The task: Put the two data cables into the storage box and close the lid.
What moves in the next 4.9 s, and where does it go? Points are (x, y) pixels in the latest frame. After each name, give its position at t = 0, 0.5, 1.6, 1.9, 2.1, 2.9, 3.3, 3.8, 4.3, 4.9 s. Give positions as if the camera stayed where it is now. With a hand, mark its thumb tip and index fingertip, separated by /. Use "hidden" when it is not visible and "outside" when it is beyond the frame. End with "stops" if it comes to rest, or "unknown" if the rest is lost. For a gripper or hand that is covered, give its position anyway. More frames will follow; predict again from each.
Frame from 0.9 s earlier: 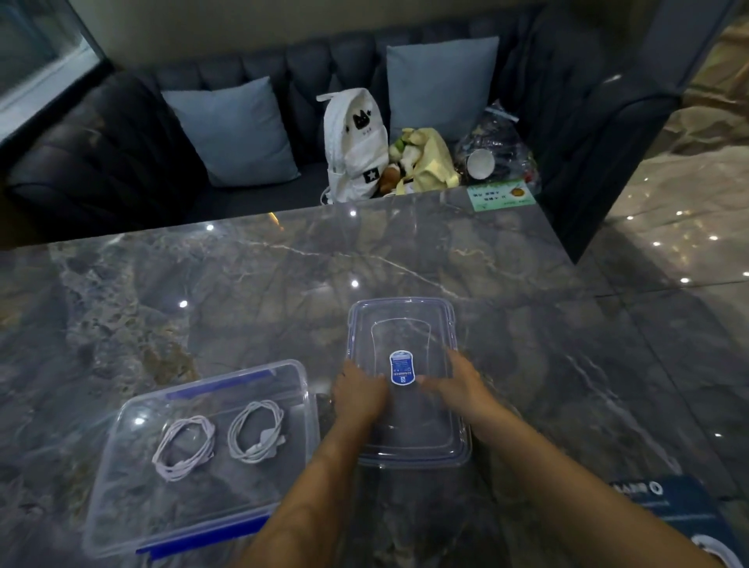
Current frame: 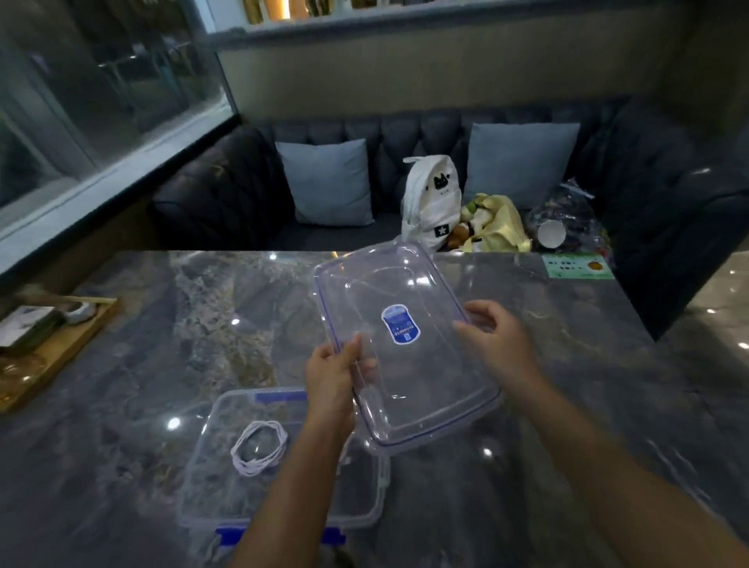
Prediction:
clear plastic lid with blue label: (405, 342) (284, 348) (292, 444) (302, 426) (306, 410) (306, 411) (309, 415) (314, 419) stops
clear storage box with blue latches: (284, 459) (284, 459) (284, 459) (284, 459) (284, 459) (284, 459) (284, 459) (295, 427) stops
left hand: (358, 336)/(358, 344) (232, 376)/(238, 380) (206, 457)/(210, 449) (220, 438)/(220, 430) (227, 422)/(229, 411) (228, 413)/(236, 408) (235, 426)/(237, 415) (249, 354)/(267, 370) (261, 362)/(267, 370) (273, 357)/(277, 360)
right hand: (451, 323)/(458, 306) (362, 349)/(371, 317) (351, 406)/(374, 370) (358, 389)/(373, 361) (361, 367)/(375, 348) (365, 367)/(366, 367) (368, 373)/(373, 375) (366, 352)/(367, 369) (361, 356)/(363, 372) (341, 364)/(353, 352)

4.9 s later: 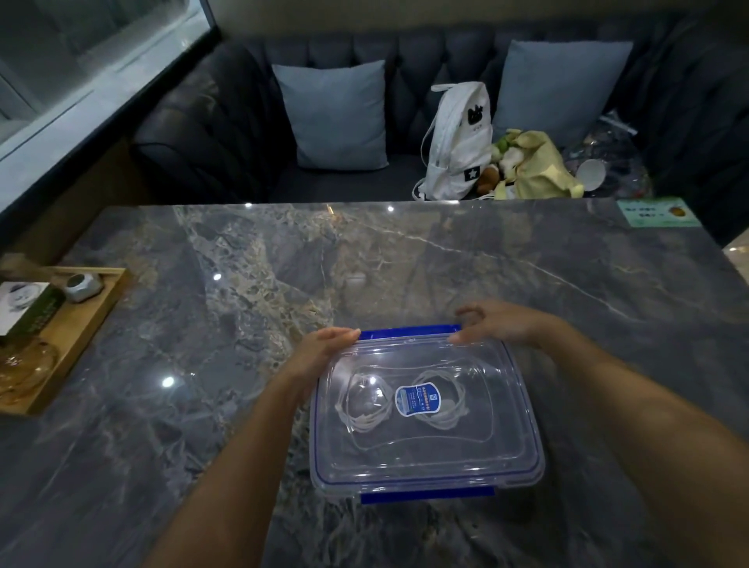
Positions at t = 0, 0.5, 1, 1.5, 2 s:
clear storage box with blue latches: (423, 416) (423, 418) (423, 432) (423, 436) (424, 440)
left hand: (359, 335)/(363, 337) (448, 435)/(438, 402) (423, 513)/(439, 443) (425, 483)/(434, 456) (438, 486)/(438, 452)
right hand: (448, 341)/(448, 324) (433, 347)/(427, 332) (432, 347)/(426, 326) (424, 347)/(430, 337) (426, 350)/(427, 332)

